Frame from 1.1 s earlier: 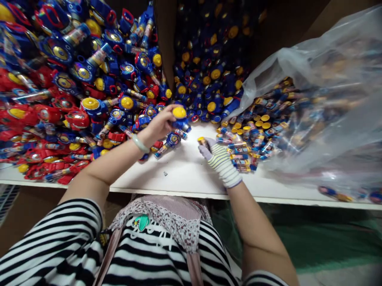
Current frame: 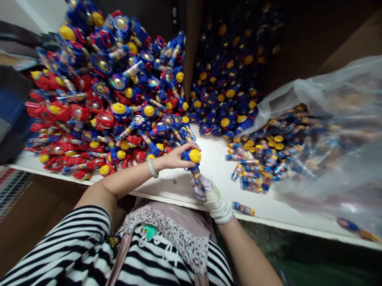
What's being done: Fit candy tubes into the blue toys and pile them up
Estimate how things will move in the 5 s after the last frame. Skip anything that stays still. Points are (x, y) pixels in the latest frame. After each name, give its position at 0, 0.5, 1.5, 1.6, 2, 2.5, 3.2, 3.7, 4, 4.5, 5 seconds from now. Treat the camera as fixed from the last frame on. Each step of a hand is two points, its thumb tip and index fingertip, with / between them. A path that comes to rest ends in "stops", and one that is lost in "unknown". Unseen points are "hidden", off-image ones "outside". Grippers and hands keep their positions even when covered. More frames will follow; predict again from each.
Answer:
blue toy with yellow cap: (192, 158) (107, 14) hidden hidden hidden hidden hidden hidden hidden hidden hidden
blue toy with yellow cap: hidden hidden (197, 147) (194, 149) (194, 155) (189, 161) (170, 130) (148, 93) stops
candy tube: hidden hidden (226, 163) (221, 162) (205, 169) (199, 179) (188, 139) hidden hidden hidden hidden
blue toy with yellow cap: hidden hidden (211, 135) (211, 135) (211, 135) (211, 135) (211, 135) (211, 135) (214, 130) (199, 147) (197, 156)
candy tube: hidden hidden hidden hidden hidden (185, 188) (185, 188) (184, 184) (217, 168) (215, 167) (204, 179)
left hand: (196, 167)/(199, 153) (123, 9)/outside (199, 142)/(200, 141) (201, 146)/(199, 143) (201, 158)/(199, 152) (196, 165)/(194, 158) (179, 133)/(178, 123) (185, 111)/(184, 101) (213, 141)/(218, 132) (205, 144)/(202, 140) (204, 159)/(203, 151)
right hand: (198, 170)/(190, 181) (219, 169)/(214, 165) (222, 164)/(226, 158) (216, 165)/(221, 159) (200, 170)/(204, 170) (196, 174)/(193, 183) (195, 171)/(190, 166) (182, 185)/(182, 179) (212, 168)/(212, 162) (210, 167)/(212, 162) (208, 166)/(194, 176)

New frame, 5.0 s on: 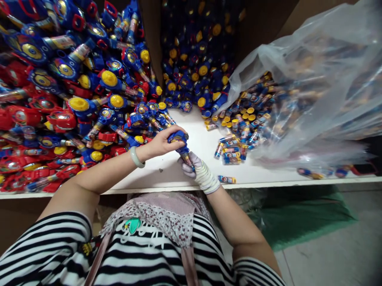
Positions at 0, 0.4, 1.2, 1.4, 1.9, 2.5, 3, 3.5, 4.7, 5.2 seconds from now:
blue toy with yellow cap: (178, 141) (183, 150) (174, 144) (172, 139) (138, 75) (120, 32) stops
candy tube: (189, 161) (178, 175) (186, 163) (185, 155) (151, 82) outside stops
blue toy with yellow cap: (186, 106) (186, 106) (186, 106) (186, 106) (186, 106) (186, 106) (193, 117) (176, 125) (176, 137) (173, 115)
candy tube: hidden hidden hidden hidden hidden hidden (217, 153) (194, 145) (179, 161) (178, 139)
left hand: (185, 142)/(183, 134) (184, 142)/(187, 140) (179, 144)/(178, 136) (179, 139)/(177, 133) (144, 72)/(138, 62) (172, 69)/(171, 63) (191, 125)/(194, 112) (184, 130)/(177, 119) (184, 149)/(182, 129) (181, 126)/(174, 105)
right hand: (190, 149)/(179, 161) (182, 160)/(177, 173) (185, 156)/(178, 165) (182, 155)/(181, 156) (195, 152)/(197, 140) (207, 152)/(203, 148) (217, 155)/(214, 152) (190, 145)/(190, 140) (183, 151)/(177, 163) (214, 181)/(212, 171)

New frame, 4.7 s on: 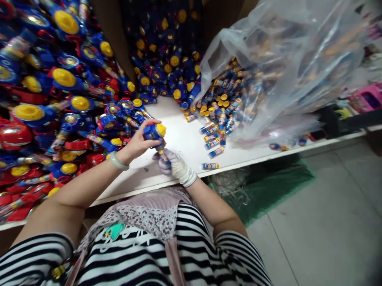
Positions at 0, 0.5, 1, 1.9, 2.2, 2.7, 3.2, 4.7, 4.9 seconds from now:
blue toy with yellow cap: (154, 133) (145, 111) outside hidden hidden hidden hidden hidden hidden
candy tube: (162, 156) (155, 135) hidden hidden hidden hidden hidden hidden hidden
blue toy with yellow cap: hidden hidden hidden (155, 94) (153, 92) (166, 119) (160, 126) (162, 135) (162, 140)
candy tube: (210, 166) (210, 166) (209, 160) (197, 120) (188, 140) (186, 129) (176, 139) (173, 150) (171, 157)
left hand: (163, 144)/(159, 124) (155, 120)/(145, 100) unknown
right hand: (164, 146)/(161, 159) (200, 170)/(197, 160) (212, 160)/(209, 158) (191, 124)/(191, 118) (188, 143)/(186, 139) (181, 129)/(180, 123) (172, 139)/(175, 135) (167, 148)/(170, 150) (172, 147)/(167, 161)

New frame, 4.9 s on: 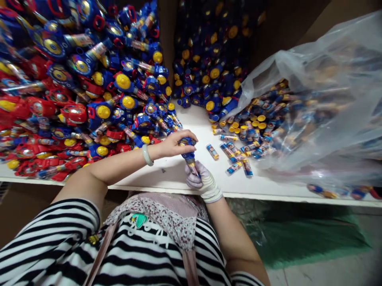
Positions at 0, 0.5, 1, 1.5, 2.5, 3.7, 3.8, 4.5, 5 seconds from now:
blue toy with yellow cap: (187, 149) (185, 140) (166, 96) hidden hidden hidden hidden hidden hidden
candy tube: (193, 168) (192, 162) (180, 126) hidden hidden hidden hidden hidden hidden
blue toy with yellow cap: hidden hidden hidden hidden (190, 133) (159, 87) (120, 20) hidden hidden
candy tube: (213, 152) (213, 152) (213, 152) (213, 152) (209, 145) (183, 95) (144, 12) hidden hidden
blue toy with yellow cap: hidden hidden hidden hidden hidden hidden hidden (192, 120) (199, 127)
candy tube: hidden hidden hidden hidden hidden hidden hidden (228, 151) (220, 148)
left hand: (197, 147)/(196, 141) (193, 139)/(192, 135) (178, 92)/(167, 87) (190, 61)/(182, 57) (192, 139)/(197, 130) (161, 95)/(166, 83) (134, 34)/(127, 4) (190, 134)/(196, 122) (199, 127)/(201, 119)
right hand: (196, 158)/(186, 170) (192, 153)/(187, 160) unknown

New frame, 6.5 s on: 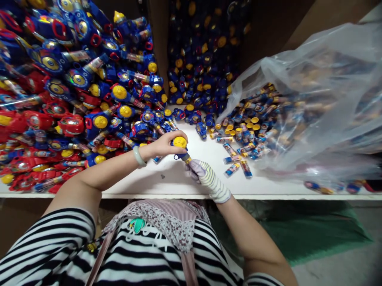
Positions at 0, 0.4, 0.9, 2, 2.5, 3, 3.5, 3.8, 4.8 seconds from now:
blue toy with yellow cap: (180, 146) (125, 55) hidden hidden hidden hidden hidden hidden hidden
candy tube: (190, 164) (152, 59) hidden hidden hidden hidden hidden hidden hidden
blue toy with yellow cap: hidden hidden hidden (187, 137) (185, 138) (186, 141) (186, 144) (186, 143) outside
candy tube: hidden hidden hidden (208, 149) (199, 153) (196, 159) (194, 164) (195, 162) outside
left hand: (186, 151)/(185, 144) (141, 57)/(127, 46) (148, 44)/(152, 43) (193, 129)/(188, 128) (193, 133)/(186, 131) (196, 139)/(190, 137) (194, 148)/(192, 139) (193, 142)/(189, 137) outside
right hand: (188, 161)/(185, 170) (207, 151)/(204, 144) (215, 158)/(210, 154) (204, 150)/(204, 142) (194, 151)/(196, 150) (190, 155)/(191, 155) (195, 153)/(184, 167) (190, 157)/(189, 163) (192, 152)/(187, 151)

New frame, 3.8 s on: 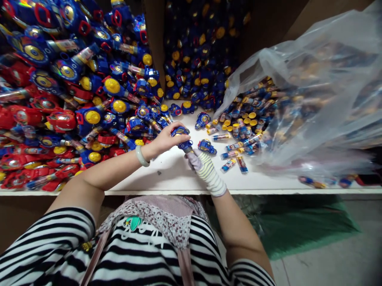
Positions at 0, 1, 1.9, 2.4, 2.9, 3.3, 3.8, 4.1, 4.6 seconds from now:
blue toy with yellow cap: (182, 138) outside hidden hidden hidden hidden hidden hidden hidden
candy tube: (192, 157) outside hidden hidden hidden hidden hidden hidden hidden
blue toy with yellow cap: (207, 147) (207, 147) (200, 140) (185, 143) (184, 147) (127, 47) (134, 7) hidden hidden
candy tube: hidden hidden (229, 142) (200, 156) (195, 160) (160, 51) hidden hidden hidden
blue toy with yellow cap: (203, 121) (203, 121) (203, 121) (203, 121) (203, 121) (203, 121) (203, 121) (207, 116) (188, 126)
candy tube: hidden hidden hidden hidden hidden hidden (214, 128) (206, 139) (201, 143)
left hand: (189, 137)/(185, 132) outside (202, 146)/(204, 137) (185, 148)/(190, 139) (184, 149)/(190, 141) (143, 62)/(134, 37) (151, 50)/(151, 36) (208, 121)/(207, 111) (194, 122)/(190, 117)
right hand: (187, 152)/(185, 159) (189, 148)/(184, 147) (219, 142)/(222, 136) (194, 156)/(196, 151) (189, 159)/(190, 159) (209, 136)/(208, 128) (215, 131)/(212, 126) (205, 141)/(205, 138) (197, 142)/(197, 137)

